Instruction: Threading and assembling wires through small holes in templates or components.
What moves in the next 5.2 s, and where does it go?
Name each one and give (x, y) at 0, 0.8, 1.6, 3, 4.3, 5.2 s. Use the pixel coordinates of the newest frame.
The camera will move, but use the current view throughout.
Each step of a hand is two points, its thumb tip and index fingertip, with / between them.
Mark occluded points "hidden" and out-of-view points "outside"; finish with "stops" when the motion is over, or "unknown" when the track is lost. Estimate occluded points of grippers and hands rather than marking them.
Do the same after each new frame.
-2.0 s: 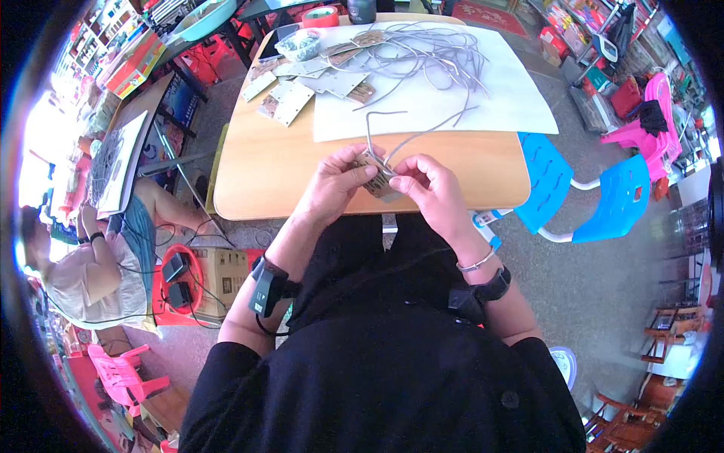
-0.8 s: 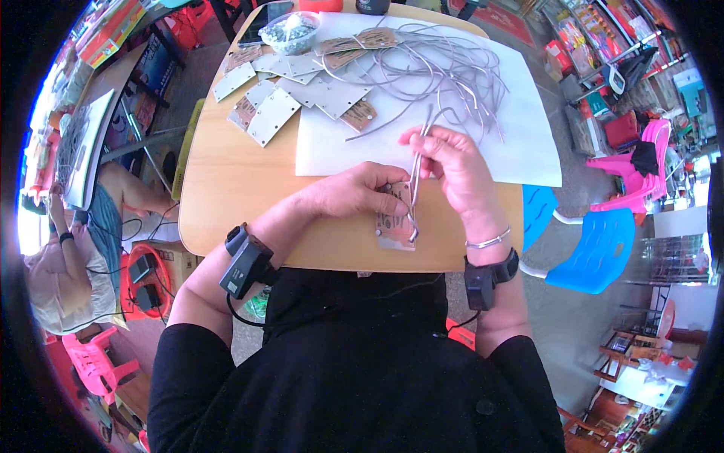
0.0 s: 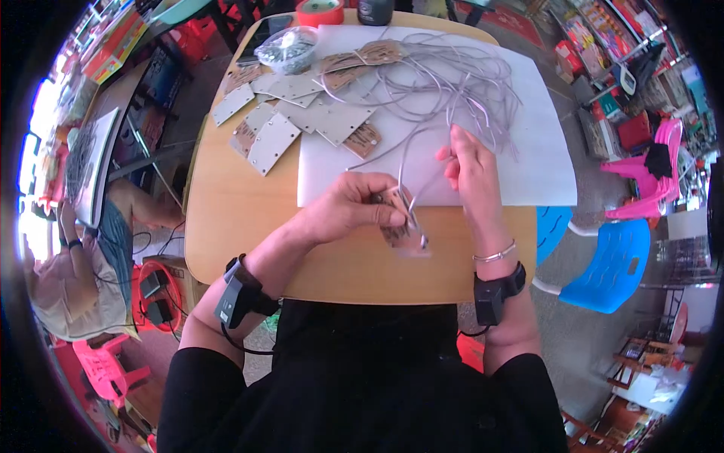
brown patterned perforated card pieces: (404, 226) (391, 188) (392, 202) (392, 195) (374, 176) (368, 197)
grey lacing cord: (428, 183) (388, 160) (386, 174) (383, 175) (377, 158) (375, 182)
left hand: (403, 228)/(405, 226) (381, 171)/(391, 169) (379, 186)/(395, 174) (369, 178)/(384, 177) (353, 162)/(366, 157) (353, 172)/(366, 170)
right hand: (453, 133)/(442, 135) (405, 182)/(411, 183) (398, 191)/(399, 194) (405, 187)/(405, 194) (396, 199)/(398, 191) (387, 209)/(391, 204)

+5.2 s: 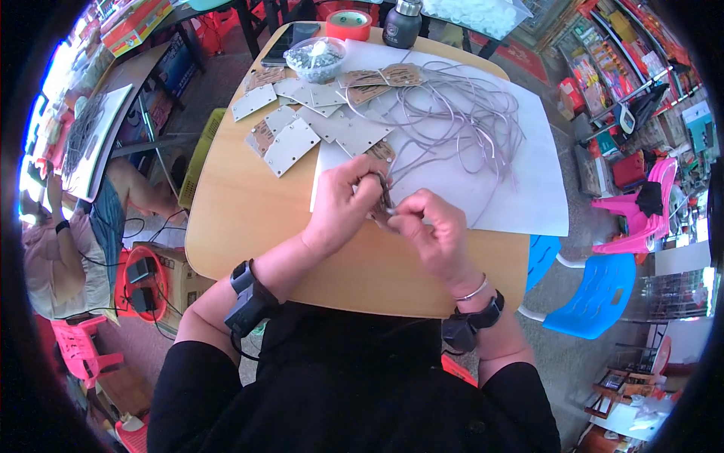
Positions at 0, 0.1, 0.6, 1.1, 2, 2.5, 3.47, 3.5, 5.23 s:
brown patterned perforated card pieces: (381, 206) (382, 211) (375, 253) (367, 261) (358, 264) (390, 209) (399, 194) (401, 195) (393, 267)
grey lacing cord: (389, 193) (390, 195) (415, 209) (430, 200) (420, 201) (390, 180) (400, 177) (400, 177) (417, 207)
left hand: (369, 181)/(381, 180) (369, 179)/(382, 182) (389, 219)/(394, 230) (383, 229)/(385, 238) (375, 233)/(379, 242) (378, 177)/(393, 185) (388, 199)/(401, 181) (387, 201)/(401, 182) (384, 250)/(383, 260)
right hand: (399, 219)/(404, 215) (405, 204)/(405, 203) (432, 180)/(418, 180) (468, 162)/(458, 164) (465, 161)/(457, 161) (432, 183)/(413, 187) (419, 200)/(421, 193) (418, 202)/(420, 195) (454, 161)/(440, 151)

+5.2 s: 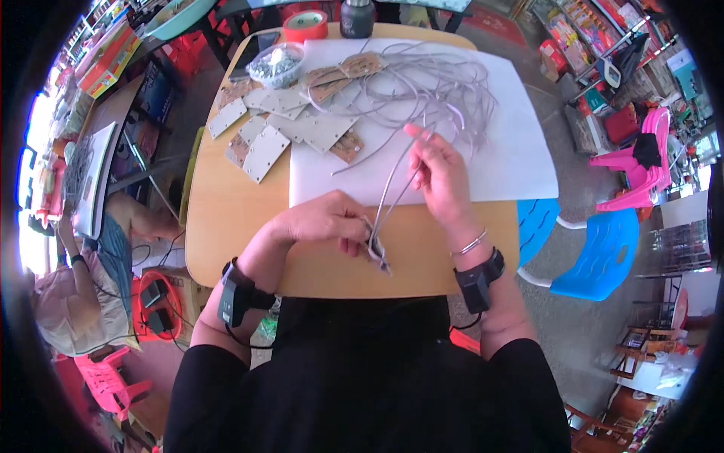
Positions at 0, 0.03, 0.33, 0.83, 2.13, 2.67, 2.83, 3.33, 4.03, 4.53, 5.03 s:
brown patterned perforated card pieces: (377, 251) (380, 253) (378, 245) (381, 240) (380, 235) (375, 199) (372, 192) (377, 196) (380, 181) (356, 175) (367, 180)
grey lacing cord: (393, 190) (393, 190) (393, 185) (391, 178) (381, 185) (364, 177) (367, 172) (371, 172) (364, 160) (349, 154) (358, 161)
left hand: (365, 236)/(367, 246) (365, 234)/(368, 244) (367, 227)/(387, 229) (368, 222)/(396, 198) (366, 222)/(386, 170) (355, 189)/(368, 152) (356, 189)/(366, 152) (358, 193)/(373, 183) (349, 168)/(364, 166) (344, 155)/(358, 164) (357, 176)/(370, 167)
right hand: (421, 140)/(408, 132) (424, 138)/(410, 131) (428, 135)/(415, 135) (420, 141)/(412, 129) (398, 158)/(391, 173) (392, 181)/(389, 196) (383, 191)/(381, 194) (389, 187)/(389, 192) (408, 160)/(403, 153) (374, 173)/(369, 164) (382, 194)/(381, 186)

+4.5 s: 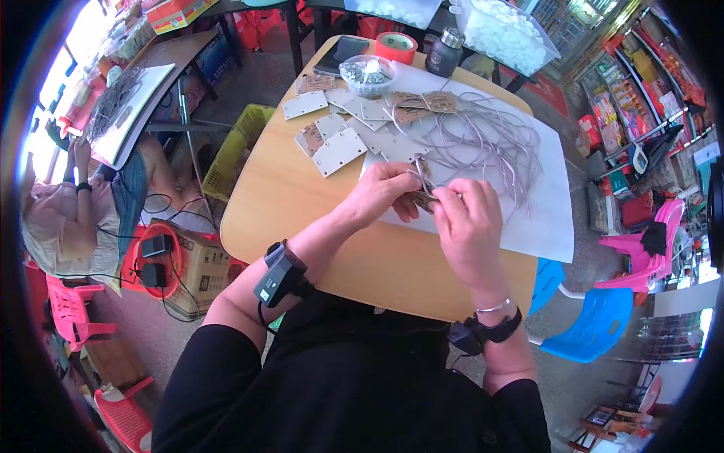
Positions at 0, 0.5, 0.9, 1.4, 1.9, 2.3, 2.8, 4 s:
brown patterned perforated card pieces: (424, 199) (431, 206) (436, 214) (435, 212) (432, 216) (433, 217) (431, 219) (431, 235)
grey lacing cord: (424, 179) (428, 187) (428, 195) (427, 192) (426, 198) (426, 199) (427, 199) (426, 206)
left hand: (416, 179)/(424, 190) (421, 200)/(434, 195) (419, 205)/(431, 204) (422, 199)/(431, 202) (420, 202)/(428, 205) (420, 204)/(428, 208) (419, 207)/(426, 209) (421, 223)/(419, 223)
right hand: (444, 202)/(445, 194) (441, 222)/(445, 214) (450, 209)/(447, 211) (451, 205)/(446, 211) (453, 203)/(443, 209) (446, 211)/(437, 215) (442, 213)/(438, 218) (438, 221)/(448, 210)

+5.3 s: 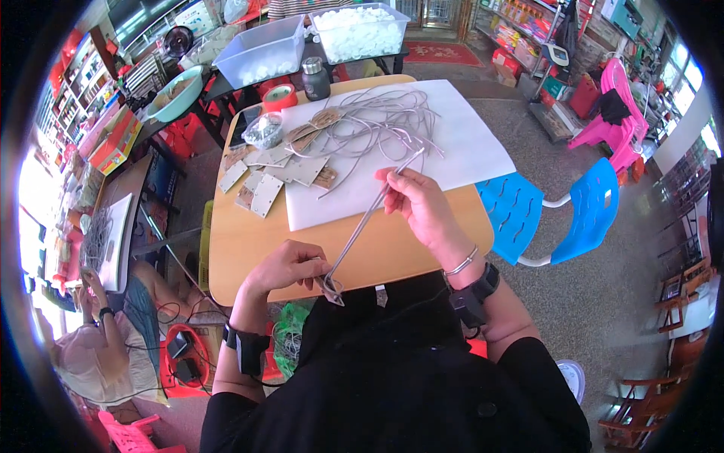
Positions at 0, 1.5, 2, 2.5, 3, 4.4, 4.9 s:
brown patterned perforated card pieces: (330, 290) (367, 206) (367, 210) (367, 205) (361, 200) (349, 241) (334, 260)
grey lacing cord: (362, 224) (362, 179) (362, 182) (356, 181) (353, 181) (361, 190) (369, 192)
left hand: (329, 264)/(324, 274) (354, 183)/(357, 197) (357, 187)/(361, 201) (358, 197)/(360, 195) (354, 202)/(353, 193) (348, 238)/(350, 234) (336, 258)/(341, 255)
right hand: (393, 175)/(379, 175) (362, 184)/(363, 190) (356, 173)/(356, 178) (361, 163)/(357, 170) (362, 181)/(360, 190) (364, 169)/(360, 174) (389, 146)/(382, 150)

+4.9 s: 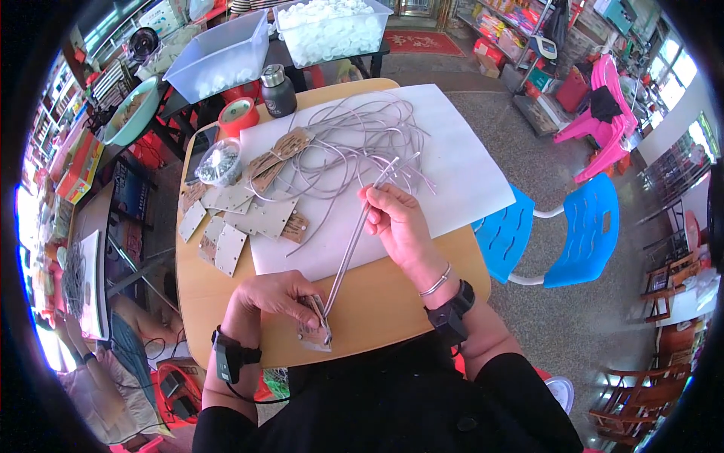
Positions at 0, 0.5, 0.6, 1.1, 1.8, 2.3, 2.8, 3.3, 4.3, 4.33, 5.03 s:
brown patterned perforated card pieces: (315, 326) (325, 245) (319, 237) (321, 242) (324, 239) (332, 242) (323, 241) (323, 236) (331, 245) (332, 245) (332, 264)
grey lacing cord: (348, 251) (315, 223) (314, 222) (317, 226) (317, 229) (322, 234) (318, 229) (318, 227) (331, 232) (330, 233) (326, 245)
left hand: (317, 325)/(322, 317) (319, 246)/(322, 239) (317, 242)/(317, 233) (300, 228)/(322, 229) (314, 244)/(323, 236) (310, 239)/(324, 236) (308, 235)/(320, 234) (302, 226)/(315, 224) (308, 236)/(319, 232) (308, 236)/(319, 232) (317, 248)/(326, 248)
right hand: (372, 190)/(363, 195) (352, 206)/(351, 210) (339, 229)/(340, 229) (341, 230)/(339, 224) (334, 237)/(339, 235) (341, 226)/(342, 234) (342, 237)/(335, 231) (340, 223)/(338, 224) (347, 218)/(343, 218) (347, 218)/(343, 217) (329, 245)/(324, 243)

